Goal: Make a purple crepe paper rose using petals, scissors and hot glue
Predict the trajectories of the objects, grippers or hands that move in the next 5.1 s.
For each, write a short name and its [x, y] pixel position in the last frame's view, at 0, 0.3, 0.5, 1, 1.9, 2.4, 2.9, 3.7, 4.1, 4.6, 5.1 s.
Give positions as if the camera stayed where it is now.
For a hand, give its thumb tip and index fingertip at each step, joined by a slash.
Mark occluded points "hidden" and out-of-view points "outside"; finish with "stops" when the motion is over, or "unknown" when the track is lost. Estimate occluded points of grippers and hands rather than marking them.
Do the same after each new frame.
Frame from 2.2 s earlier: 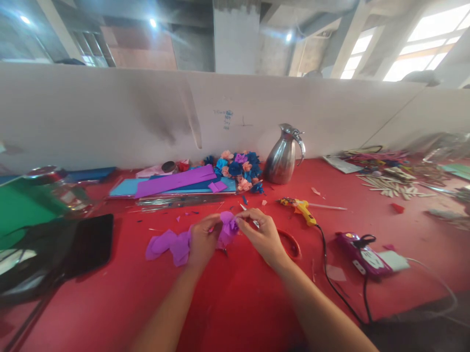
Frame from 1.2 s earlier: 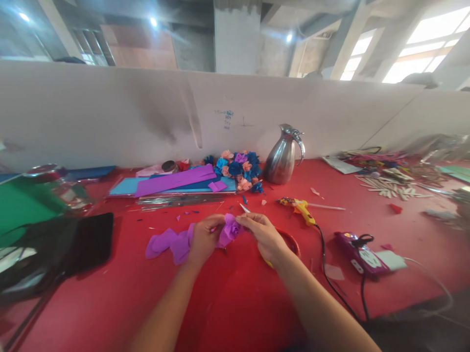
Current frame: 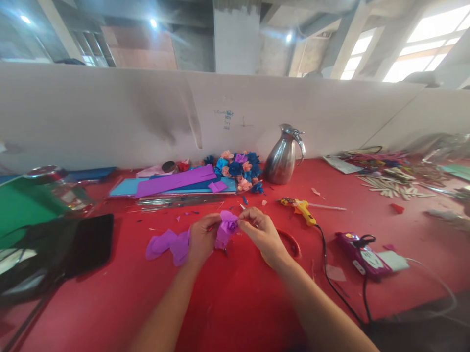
purple crepe paper rose: [228, 225] [223, 221] [221, 220] [225, 222] [222, 224] [223, 223] [220, 212] [228, 218] [227, 219] [229, 220] [231, 221]
right hand: [238, 221]/[239, 225] [240, 223]/[241, 222] [239, 221]/[240, 223] [239, 222]/[237, 225] [235, 221]/[233, 227] [237, 220]/[236, 220] [244, 216]/[243, 215] [240, 217]/[240, 210] [240, 215]/[240, 211] [243, 214]/[241, 211] [240, 216]/[243, 225]

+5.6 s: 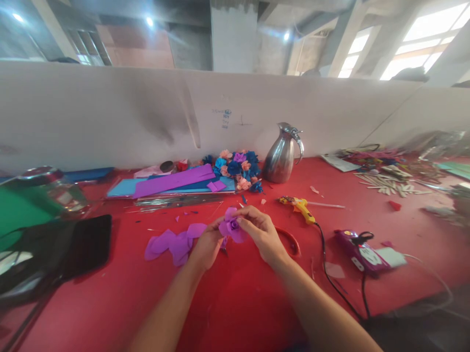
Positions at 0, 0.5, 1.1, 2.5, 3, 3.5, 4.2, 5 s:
purple crepe paper rose: [232, 226] [236, 233] [231, 226] [227, 224] [221, 213] [224, 212] [227, 213] [228, 214]
left hand: [235, 227]/[240, 218] [236, 230]/[240, 225] [239, 227]/[240, 219] [234, 229]/[234, 223] [226, 219]/[227, 212] unknown
right hand: [237, 219]/[232, 217] [237, 218]/[241, 230] [238, 218]/[240, 226] [239, 214]/[238, 224] [244, 211]/[245, 219] [238, 216]/[235, 224] [237, 218]/[238, 224] [234, 221]/[236, 224]

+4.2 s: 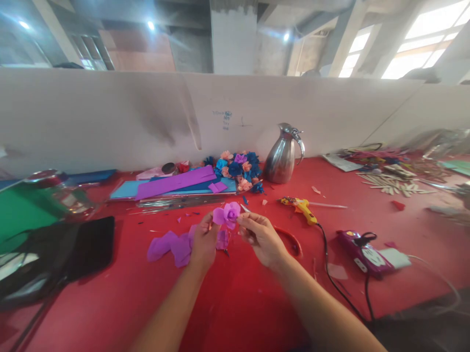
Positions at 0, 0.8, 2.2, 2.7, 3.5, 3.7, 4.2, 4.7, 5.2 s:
purple crepe paper rose: [228, 214] [229, 215] [222, 217] [226, 213] [235, 216] [235, 218] [232, 222] [233, 225] [229, 218]
right hand: [238, 219]/[239, 224] [235, 222]/[238, 225] [242, 217]/[240, 226] [239, 218]/[242, 228] [242, 216]/[241, 219] [243, 215]/[241, 218] [243, 215]/[241, 221] [242, 214]/[242, 221] [242, 216]/[243, 208]

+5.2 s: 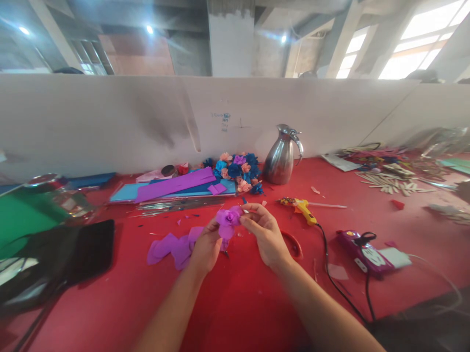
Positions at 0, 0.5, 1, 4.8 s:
purple crepe paper rose: [229, 220] [231, 219] hidden [182, 208]
yellow hot glue gun: [302, 208] [302, 208] [302, 208] [222, 211]
right hand: [242, 218]/[243, 210] [243, 214]/[244, 208] [245, 216]/[245, 213] [232, 215]/[236, 212]

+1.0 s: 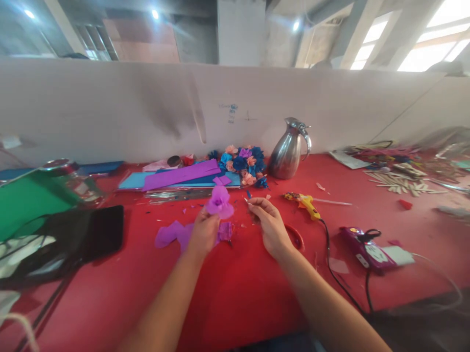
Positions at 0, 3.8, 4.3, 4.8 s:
purple crepe paper rose: hidden [188, 198] [192, 202] [197, 201]
yellow hot glue gun: [306, 203] [228, 201] [223, 206] hidden
right hand: [250, 208]/[250, 205] [236, 206]/[240, 204] [227, 212]/[231, 212] unknown

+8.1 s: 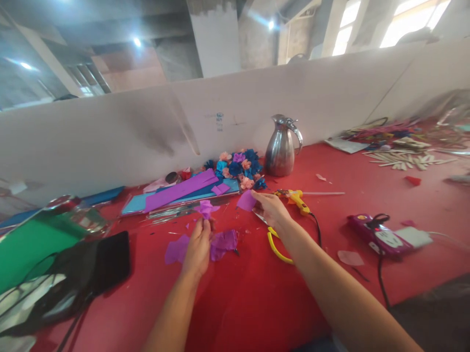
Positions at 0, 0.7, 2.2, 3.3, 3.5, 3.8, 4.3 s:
purple crepe paper rose: [202, 215] [211, 209] [219, 214] [218, 214] [218, 214] [213, 215] [210, 213]
single purple crepe paper petal: [247, 200] [234, 209] [231, 212] [228, 213] [228, 214] [222, 212] [221, 212]
right hand: [249, 190]/[251, 196] [237, 197]/[238, 209] [235, 201]/[231, 210] [218, 223]/[221, 223] [218, 224]/[221, 223] [218, 224]/[220, 218] [217, 226]/[221, 225]

